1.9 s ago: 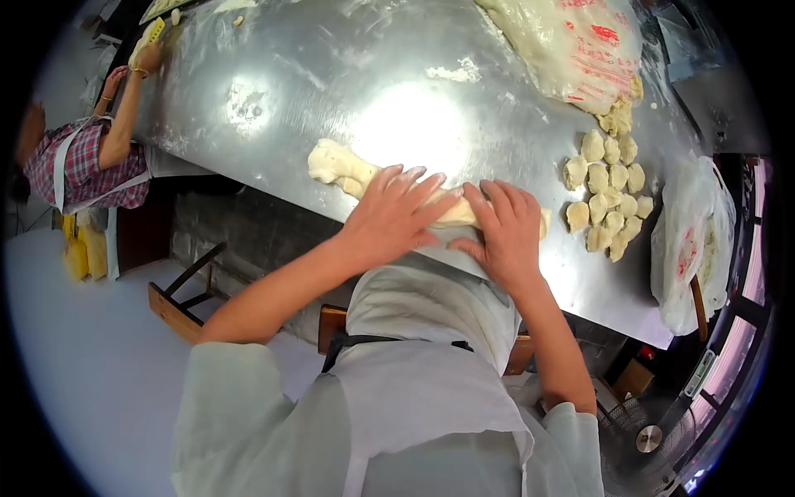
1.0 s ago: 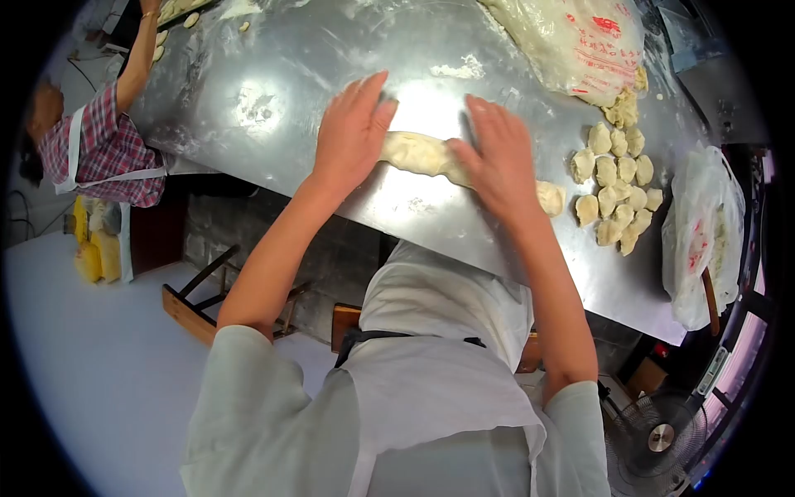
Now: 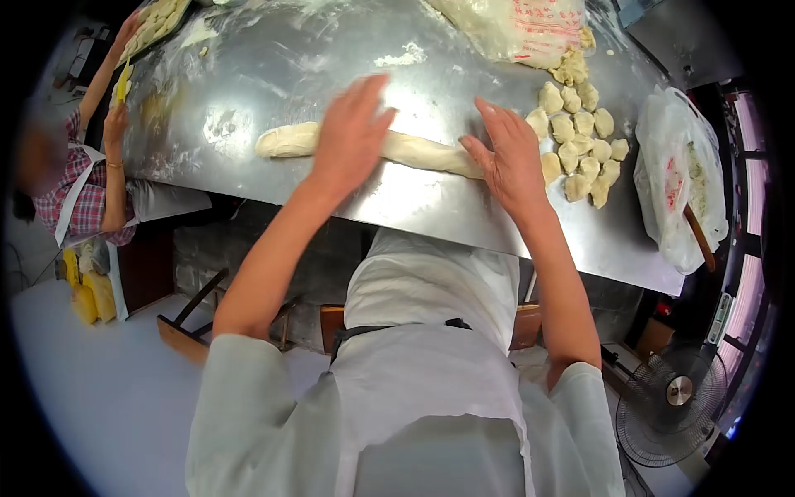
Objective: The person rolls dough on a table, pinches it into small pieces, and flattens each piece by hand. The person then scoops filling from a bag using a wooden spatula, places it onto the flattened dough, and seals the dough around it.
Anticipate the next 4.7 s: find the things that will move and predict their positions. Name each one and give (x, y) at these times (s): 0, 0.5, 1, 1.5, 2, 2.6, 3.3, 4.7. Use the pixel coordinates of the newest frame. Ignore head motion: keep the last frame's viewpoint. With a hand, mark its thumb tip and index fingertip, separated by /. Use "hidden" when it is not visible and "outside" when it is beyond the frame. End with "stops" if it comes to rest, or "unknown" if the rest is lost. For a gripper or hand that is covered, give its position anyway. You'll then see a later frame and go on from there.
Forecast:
long dough log: (404, 149) (434, 176) (433, 177) (409, 169) (435, 157) (404, 156) stops
small dough piece: hidden hidden hidden (522, 165) (545, 95) (553, 72) stops
small dough piece: hidden hidden hidden hidden hidden hidden (524, 133) (539, 75)
left hand: (394, 118)/(388, 83) (416, 187)/(424, 157) (534, 213)/(550, 163) (516, 194)/(511, 186) (558, 205)/(559, 187) (496, 104)/(490, 97) (512, 162)/(511, 153) (505, 165)/(500, 159)
right hand: (468, 141)/(478, 108) (503, 210)/(518, 178) (537, 181)/(543, 170) (512, 158)/(524, 152) (530, 89)/(549, 95) (486, 146)/(499, 116) (506, 123)/(516, 117) (493, 125)/(509, 120)

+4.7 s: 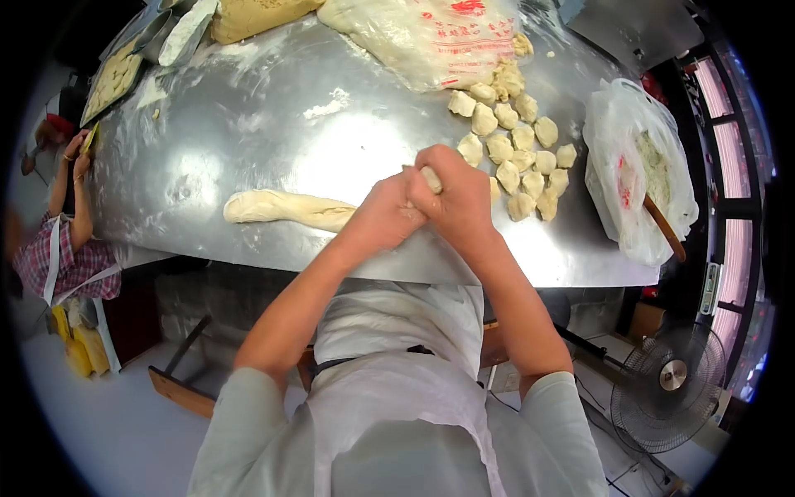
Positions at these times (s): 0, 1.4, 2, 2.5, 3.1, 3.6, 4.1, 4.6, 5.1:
long dough log: (330, 215) (333, 215) (312, 206) (329, 217) (314, 206) (342, 217) (327, 215) (364, 210) (350, 225)
small dough piece: (430, 180) (450, 126) stops
small dough piece: hidden (433, 157) (441, 98) stops
small dough piece: hidden hidden hidden hidden hidden hidden (413, 164) (422, 129) (422, 129)
left hand: (429, 205)/(425, 198) (432, 196)/(426, 183) (378, 137)/(382, 125) (419, 225)/(414, 201) (381, 160)/(387, 155) (422, 236)/(408, 173) (409, 212)/(404, 195) (368, 168)/(377, 155) (430, 240)/(428, 193)
right hand: (406, 172)/(423, 162) (404, 155)/(421, 143) (394, 178)/(408, 137) (394, 203)/(410, 178) (405, 102)/(419, 79) (401, 197)/(412, 188) (380, 161)/(397, 148) (431, 137)/(453, 102) (405, 208)/(420, 192)

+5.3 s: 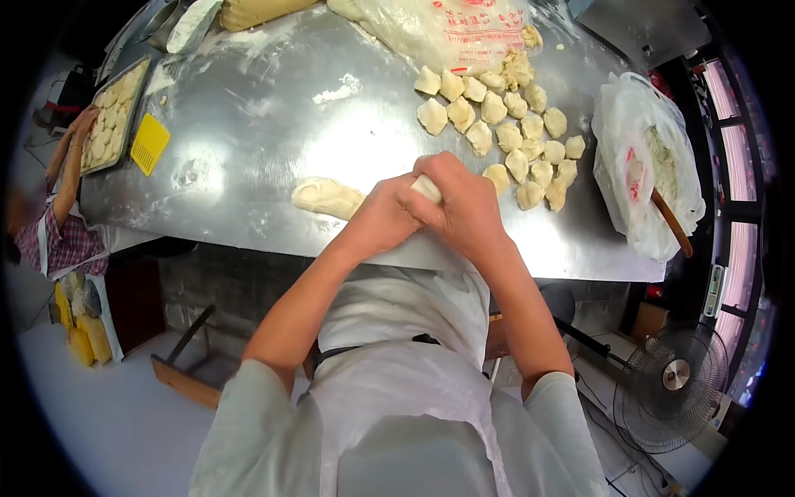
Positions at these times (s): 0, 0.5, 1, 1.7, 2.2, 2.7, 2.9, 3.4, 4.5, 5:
long dough log: (354, 205) (350, 194) (359, 207) (373, 213) (392, 197) (421, 210) (425, 201) (414, 226) (428, 201) (376, 189)
small dough piece: (426, 189) (493, 133) (453, 137) stops
small dough piece: hidden hidden hidden (463, 145) (457, 169) stops
left hand: (433, 217)/(433, 198) (418, 183)/(414, 167) (425, 187)/(411, 144) (442, 217)/(442, 201) (400, 153)/(408, 144) (449, 239)/(440, 182) (439, 218)/(443, 202) (454, 235)/(452, 220) (441, 217)/(443, 190) (402, 177)/(397, 158)
right hand: (412, 193)/(421, 174) (457, 117)/(474, 115) (408, 202)/(418, 180) (446, 137)/(466, 136) (495, 167)/(513, 148) (435, 196)/(444, 179) (415, 202)/(431, 171) (484, 138)/(504, 140) (418, 205)/(429, 179) (420, 81)/(441, 80)

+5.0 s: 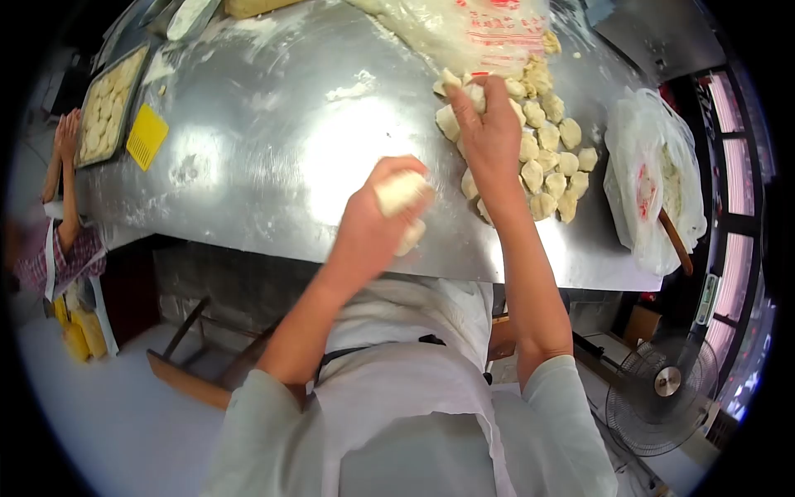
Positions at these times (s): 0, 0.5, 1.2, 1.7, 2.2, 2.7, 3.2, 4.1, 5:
long dough log: (401, 203) (401, 203) (421, 243) (367, 199) (424, 218) (425, 261) (392, 213) (452, 243) (489, 249)
small dough piece: (473, 97) (426, 96) stops
small dough piece: hidden hidden (444, 191) (435, 113) (428, 133) stops
small dough piece: hidden hidden hidden hidden hidden (449, 217) (507, 140) (450, 158) (450, 158)
left hand: (430, 192)/(425, 170) (395, 151)/(399, 129) (444, 225)/(449, 210) (375, 171)/(380, 161) (436, 214)/(413, 150) (451, 257)/(455, 237) (416, 212)/(409, 192) (467, 264)/(456, 204) (505, 273)/(506, 217)
right hand: (451, 89)/(471, 88) (398, 191)/(402, 152) (421, 194)/(432, 177) (429, 112)/(444, 105) (419, 199)/(426, 181) (429, 225)/(440, 212) (472, 131)/(490, 131) (458, 231)/(460, 216) (525, 218)/(540, 207)

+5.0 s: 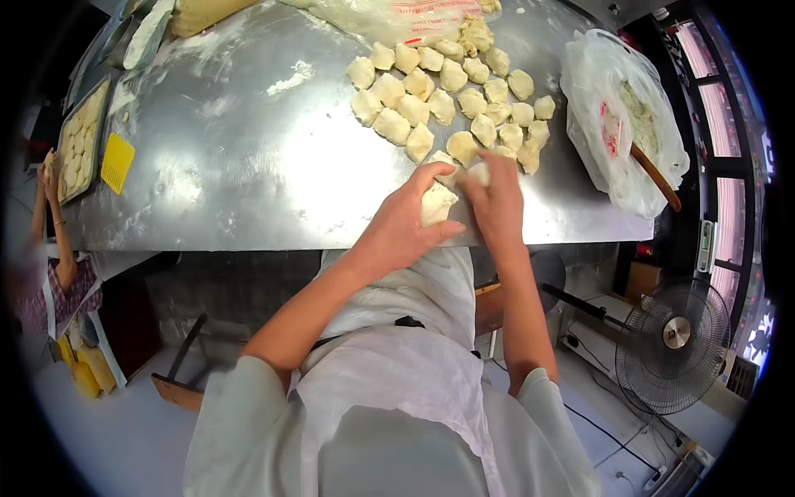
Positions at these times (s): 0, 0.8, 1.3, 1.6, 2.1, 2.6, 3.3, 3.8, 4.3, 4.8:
long dough log: (436, 205) (477, 233) (516, 247) (465, 235) (463, 230) (484, 229) (461, 163) (408, 174) (437, 203) (552, 207)
small dough piece: hidden hidden (572, 194) (519, 178) stops
small dough piece: hidden hidden hidden hidden hidden (496, 218) (560, 93) (523, 59) stops
left hand: (457, 228)/(449, 169) (475, 247)/(487, 219) (527, 266)/(528, 236) (471, 253)/(476, 198) (467, 243)/(468, 202) (482, 244)/(494, 223) (485, 192)/(486, 164) (414, 169)/(425, 152) (442, 172)/(450, 142) (482, 216)/(494, 201)
right hand: (478, 171)/(492, 158) (474, 232)/(484, 212) (555, 180)/(564, 183) (545, 189)/(557, 177) (471, 222)/(469, 211) (478, 214)/(495, 205) (533, 76)/(549, 85) (524, 41)/(535, 39) (426, 190)/(424, 149) (555, 204)/(570, 182)

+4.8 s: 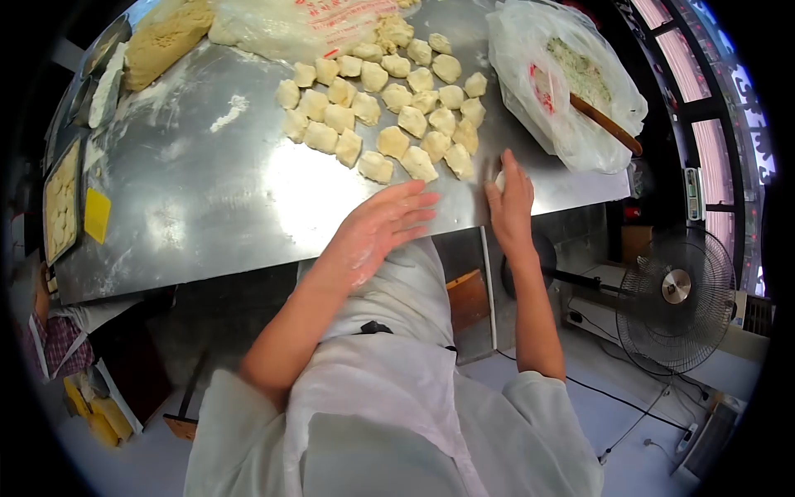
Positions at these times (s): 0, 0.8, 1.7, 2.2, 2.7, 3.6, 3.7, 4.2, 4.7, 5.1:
long dough log: (501, 181) (501, 179) (294, 164) (246, 116) (263, 36) hidden hidden hidden hidden hidden
plastic sheet with red print: (311, 22) (311, 22) (311, 22) (289, 11) outside outside (289, 1) outside outside (297, 5)
left hand: (403, 202)/(423, 186) (387, 212)/(402, 205) (273, 152)/(296, 150) (217, 117)/(245, 107) (261, 45)/(265, 32) (262, 42)/(269, 17) (275, 51)/(279, 28) (278, 48)/(281, 24) (300, 40)/(310, 21) (292, 69)/(289, 48)
right hand: (503, 178)/(515, 152) (511, 160)/(518, 153) (332, 92)/(339, 75) (299, 42)/(312, 38) outside (298, 42)/(294, 25) (296, 46)/(294, 29) (297, 51)/(295, 27) (382, 37)/(396, 12) (368, 55)/(373, 44)

